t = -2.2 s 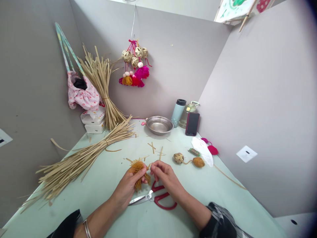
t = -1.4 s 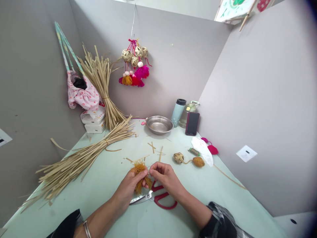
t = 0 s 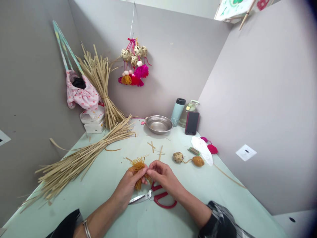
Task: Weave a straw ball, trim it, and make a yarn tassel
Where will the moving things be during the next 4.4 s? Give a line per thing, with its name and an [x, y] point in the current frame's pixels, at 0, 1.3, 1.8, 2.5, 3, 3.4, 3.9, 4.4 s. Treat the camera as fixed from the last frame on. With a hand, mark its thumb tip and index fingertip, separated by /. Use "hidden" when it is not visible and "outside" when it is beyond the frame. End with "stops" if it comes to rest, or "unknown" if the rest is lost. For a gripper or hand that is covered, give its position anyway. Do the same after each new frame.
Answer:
left hand: [148, 167]/[147, 177] [148, 168]/[149, 173] [148, 170]/[148, 174] [147, 165]/[147, 170] [149, 173]/[148, 171] [147, 166]/[148, 170] [148, 173]/[149, 167] [146, 167]/[147, 168]
right hand: [148, 169]/[149, 173] [148, 168]/[151, 173] [147, 172]/[151, 175] [147, 172]/[151, 176] [147, 171]/[151, 174] [147, 172]/[151, 175] [148, 170]/[151, 174] [152, 163]/[153, 170]

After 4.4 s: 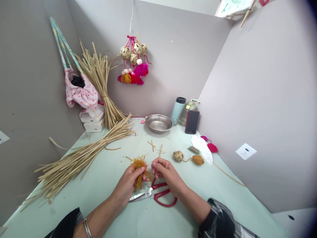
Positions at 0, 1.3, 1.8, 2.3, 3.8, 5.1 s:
mustard-yellow yarn tassel: [140, 172] [142, 174] [145, 179] [138, 173] [142, 175] [141, 176]
left hand: [146, 166]/[147, 167] [150, 169]/[148, 170] [154, 173]/[152, 178] [146, 164]/[148, 168] [150, 169]/[150, 175] [150, 171]/[150, 173]
right hand: [152, 162]/[153, 169] [151, 163]/[152, 165] [152, 163]/[151, 162] [149, 167]/[149, 172] [148, 169]/[153, 181] [148, 171]/[152, 174]

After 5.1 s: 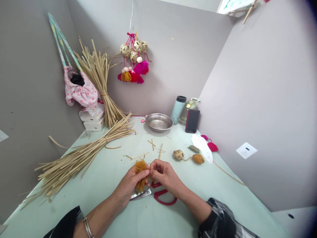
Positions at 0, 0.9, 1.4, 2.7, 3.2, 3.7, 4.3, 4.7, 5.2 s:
left hand: [150, 169]/[150, 172] [147, 165]/[147, 168] [149, 167]/[149, 172] [149, 166]/[150, 170] [147, 164]/[147, 172] [147, 164]/[147, 173] [145, 163]/[146, 169] [145, 162]/[146, 163] [146, 164]/[147, 169]
right hand: [148, 170]/[152, 172] [152, 162]/[152, 166] [149, 165]/[150, 172] [150, 164]/[150, 171] [148, 167]/[151, 175] [147, 166]/[151, 172] [146, 171]/[149, 175] [147, 168]/[149, 173] [149, 167]/[149, 171]

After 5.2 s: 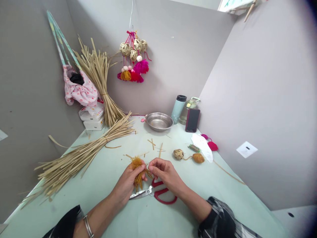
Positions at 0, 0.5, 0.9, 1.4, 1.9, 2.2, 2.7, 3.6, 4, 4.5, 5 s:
left hand: [146, 164]/[147, 168] [148, 165]/[147, 171] [151, 168]/[149, 172] [149, 166]/[149, 169] [148, 166]/[149, 171] [151, 168]/[150, 171] [145, 163]/[147, 170] [149, 166]/[148, 168] [148, 166]/[148, 169] [149, 167]/[149, 174] [147, 162]/[148, 165]
right hand: [149, 166]/[149, 170] [151, 162]/[150, 167] [149, 165]/[152, 177] [149, 164]/[150, 171] [148, 166]/[151, 171] [148, 168]/[151, 171] [149, 164]/[151, 171] [149, 165]/[153, 175] [148, 165]/[150, 171] [147, 169]/[150, 175] [147, 170]/[150, 176]

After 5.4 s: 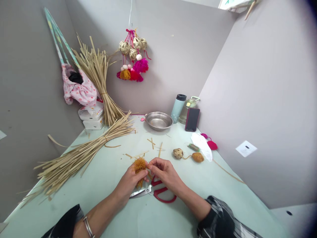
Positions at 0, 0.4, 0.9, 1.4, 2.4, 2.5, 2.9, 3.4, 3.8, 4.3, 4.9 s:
left hand: [149, 169]/[149, 168] [146, 162]/[149, 166] [151, 165]/[150, 169] [150, 165]/[150, 170] [148, 165]/[149, 168] [150, 167]/[149, 169] [146, 161]/[146, 166] [150, 165]/[150, 169] [149, 164]/[149, 169] [148, 164]/[148, 168] [146, 160]/[147, 166]
right hand: [148, 164]/[149, 171] [149, 165]/[150, 171] [151, 167]/[152, 169] [149, 164]/[154, 176] [148, 168]/[151, 170] [148, 168]/[152, 169] [146, 170]/[150, 174] [149, 163]/[151, 173] [149, 163]/[151, 169] [147, 167]/[149, 171] [147, 168]/[150, 173]

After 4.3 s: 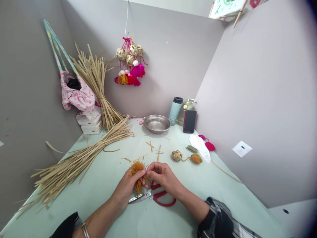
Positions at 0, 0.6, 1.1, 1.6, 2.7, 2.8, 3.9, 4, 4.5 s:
left hand: [147, 168]/[147, 172] [144, 164]/[145, 170] [149, 171]/[148, 172] [143, 163]/[144, 168] [145, 167]/[146, 171] [145, 167]/[146, 171] [148, 170]/[148, 174] [148, 170]/[148, 175] [145, 169]/[146, 174]

